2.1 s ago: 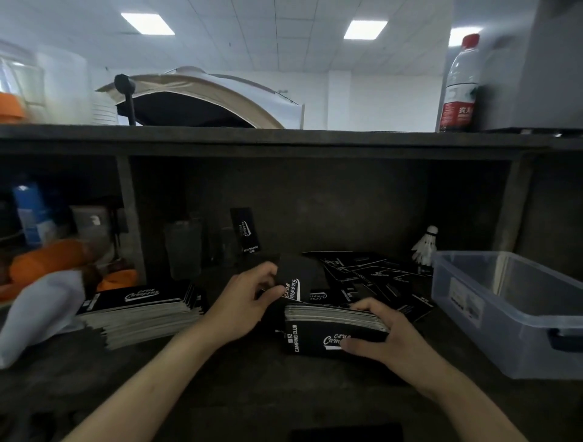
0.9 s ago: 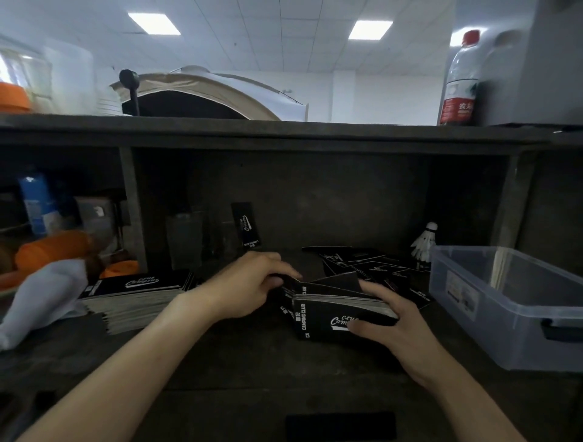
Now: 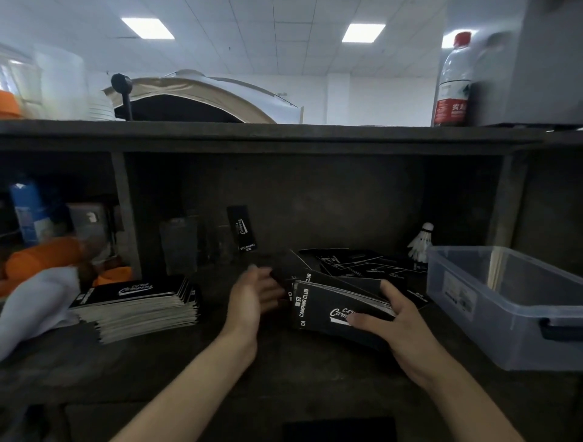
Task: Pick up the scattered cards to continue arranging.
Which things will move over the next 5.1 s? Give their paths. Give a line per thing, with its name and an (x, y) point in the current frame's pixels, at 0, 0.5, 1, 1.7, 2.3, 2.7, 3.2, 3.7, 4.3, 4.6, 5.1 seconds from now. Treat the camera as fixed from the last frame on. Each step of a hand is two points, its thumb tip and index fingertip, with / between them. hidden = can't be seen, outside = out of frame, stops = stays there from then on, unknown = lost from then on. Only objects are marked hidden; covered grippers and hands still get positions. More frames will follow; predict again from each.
thick stack of black cards: (344, 310) (337, 320) (335, 320) (369, 317) (375, 314) (343, 292) (344, 328) (371, 315) (364, 314) (365, 315) (371, 319)
few black printed cards: (297, 267) (317, 277) hidden hidden hidden hidden hidden hidden hidden hidden hidden
single black printed card: hidden hidden hidden (301, 291) (311, 260) (284, 256) hidden hidden hidden hidden hidden
left hand: (256, 269)/(276, 272) (311, 253)/(301, 264) (306, 281)/(304, 284) (302, 295)/(291, 272) (304, 268)/(306, 265) (294, 281)/(314, 275) (304, 294)/(318, 308) (347, 277)/(337, 256) (351, 272)/(345, 257) (340, 261)/(343, 254) (279, 310)/(306, 278)
right hand: (343, 326)/(351, 287) (338, 335)/(346, 303) (333, 337)/(339, 294) (375, 331)/(373, 306) (382, 328)/(380, 307) (349, 308)/(350, 289) (339, 344)/(345, 311) (371, 334)/(376, 307) (366, 329)/(371, 305) (368, 330)/(372, 305) (377, 334)/(377, 307)

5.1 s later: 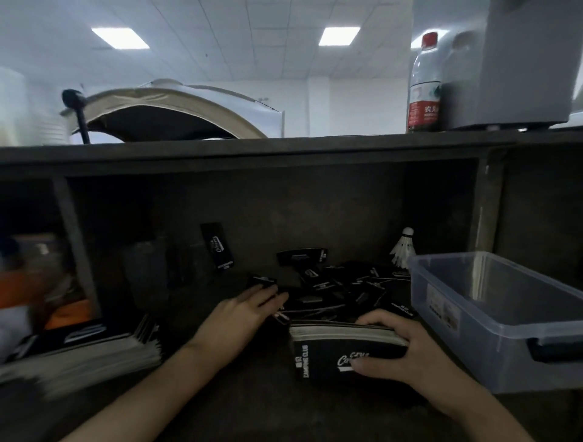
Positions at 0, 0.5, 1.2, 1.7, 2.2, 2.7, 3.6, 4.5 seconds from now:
thick stack of black cards: (346, 352) (354, 335) (347, 349) (310, 350) (314, 351) (322, 359) (311, 357) (319, 353)
few black printed cards: (290, 299) (274, 330) (274, 330) (295, 320) hidden hidden hidden hidden
left hand: (253, 338)/(281, 301) (276, 358)/(261, 309) (270, 331)/(291, 307) (256, 332)/(288, 314) (296, 316)/(293, 302) (328, 311)/(337, 302) (243, 288)/(256, 292) (279, 312)/(276, 306)
right hand: (353, 368)/(352, 337) (364, 365)/(360, 323) (348, 370)/(352, 332) (316, 372)/(336, 336) (314, 387)/(331, 297) (325, 383)/(340, 300) (324, 386)/(327, 323) (320, 386)/(321, 309)

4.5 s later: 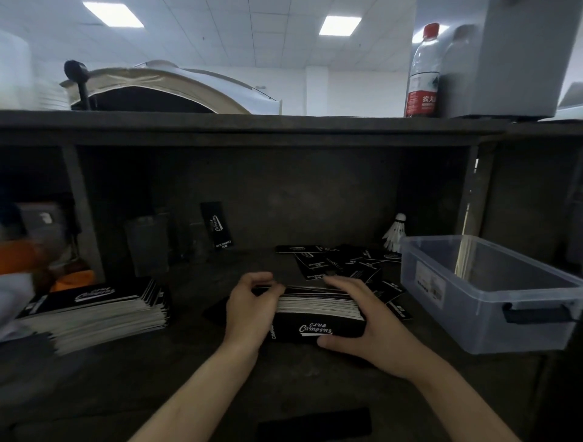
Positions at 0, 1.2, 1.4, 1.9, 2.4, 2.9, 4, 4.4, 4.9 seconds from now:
thick stack of black cards: (318, 316) (351, 283) (353, 281) (329, 316) (325, 315) (321, 316) (325, 319) (328, 319) (279, 303)
single black printed card: hidden (296, 296) (282, 281) (284, 279) (291, 291) (297, 287) hidden hidden hidden
left hand: (281, 280)/(278, 275) (279, 314)/(269, 298) (273, 301)/(268, 285) (263, 291)/(281, 272) (274, 283)/(280, 286) (256, 274)/(266, 270) (300, 290)/(302, 281) (301, 272)/(306, 286) (271, 321)/(271, 293)
right hand: (319, 343)/(321, 277) (352, 305)/(360, 265) (354, 304)/(362, 263) (337, 336)/(330, 291) (332, 338)/(326, 286) (329, 339)/(325, 284) (335, 342)/(339, 273) (335, 331)/(338, 305) (382, 268)/(362, 270)

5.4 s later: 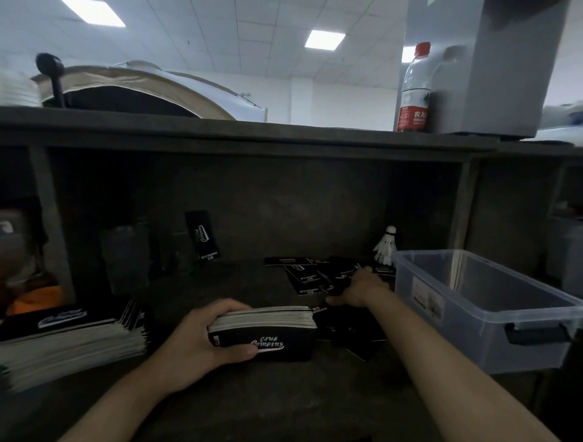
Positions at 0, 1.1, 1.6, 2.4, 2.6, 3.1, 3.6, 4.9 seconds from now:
fanned bunch of black cards: (339, 284) (313, 267) (322, 281) (284, 281) (282, 282) (283, 287) hidden hidden
left hand: (256, 352)/(255, 317) (253, 358)/(242, 290) (251, 351)/(258, 305) (253, 353)/(255, 309) (253, 347)/(256, 298) (253, 344)/(256, 285) (254, 350)/(252, 302) (240, 308)/(252, 299)
right hand: (321, 299)/(364, 272) (306, 268)/(293, 269) (363, 257)/(326, 268) (314, 289)/(308, 294) (313, 307)/(301, 279) (275, 333)/(288, 263) (280, 343)/(297, 297) (273, 355)/(281, 305)

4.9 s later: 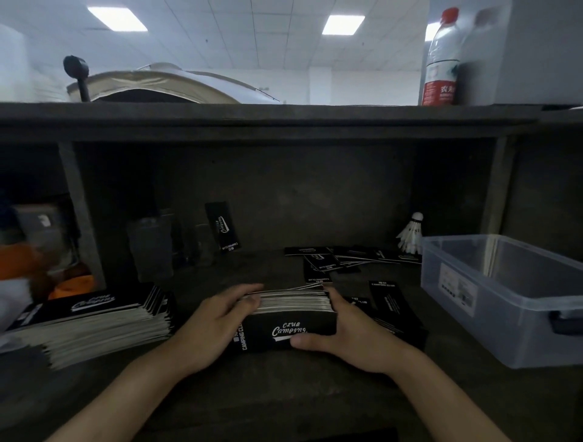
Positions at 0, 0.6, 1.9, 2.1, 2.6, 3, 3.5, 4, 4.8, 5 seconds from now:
few black printed cards: hidden hidden hidden hidden hidden (357, 255) (348, 258) (299, 249) hidden hidden
left hand: (258, 295)/(271, 286) (328, 279)/(326, 281) (250, 262)/(258, 268) (280, 333)/(264, 281) (280, 338)/(271, 300) (281, 333)/(271, 301) (278, 332)/(268, 299) (280, 333)/(270, 298) (281, 329)/(273, 278) (282, 339)/(274, 280)
right hand: (293, 342)/(300, 292) (291, 343)/(299, 297) (296, 339)/(303, 295) (295, 340)/(305, 292) (329, 275)/(317, 278) (364, 273)/(366, 249) (361, 269)/(356, 246) (302, 255)/(298, 245) (294, 339)/(303, 273) (298, 305)/(303, 275)

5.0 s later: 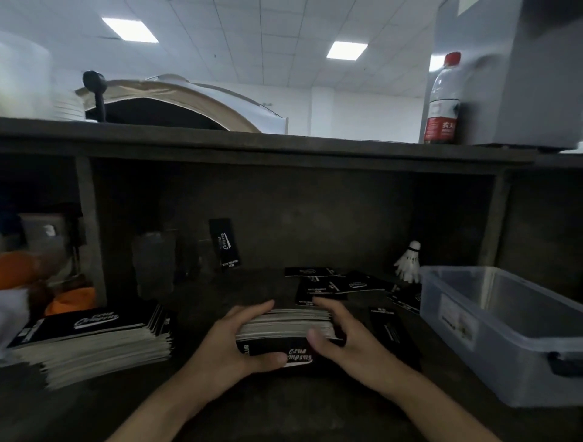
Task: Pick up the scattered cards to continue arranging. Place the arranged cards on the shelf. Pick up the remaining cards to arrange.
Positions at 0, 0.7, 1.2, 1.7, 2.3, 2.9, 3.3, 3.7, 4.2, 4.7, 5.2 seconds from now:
thick stack of black cards: (290, 339) (276, 329) (129, 361) (124, 359) (107, 366) (127, 364) stops
thin bunch of black cards: (394, 335) (394, 335) (394, 335) (394, 335) (394, 335) (382, 325) (349, 304) (314, 311) (329, 305) (316, 265) (308, 294)
left hand: (288, 364)/(280, 302) (264, 332)/(234, 284) (38, 322)/(60, 315) (48, 318)/(79, 320) (33, 330)/(58, 323) (314, 326)/(303, 301) (316, 274)/(313, 268) (295, 283)/(295, 295) (308, 273)/(307, 283) (299, 278)/(303, 272) (283, 302)/(303, 273)
right hand: (304, 329)/(308, 297) (279, 337)/(288, 319) (128, 353)/(189, 327) (126, 327)/(181, 323) (148, 313)/(197, 314) (350, 337)/(392, 308) (340, 329)/(344, 295) (308, 331)/(317, 292) (337, 311)/(339, 307) (314, 291)/(302, 296) (368, 285)/(400, 284)

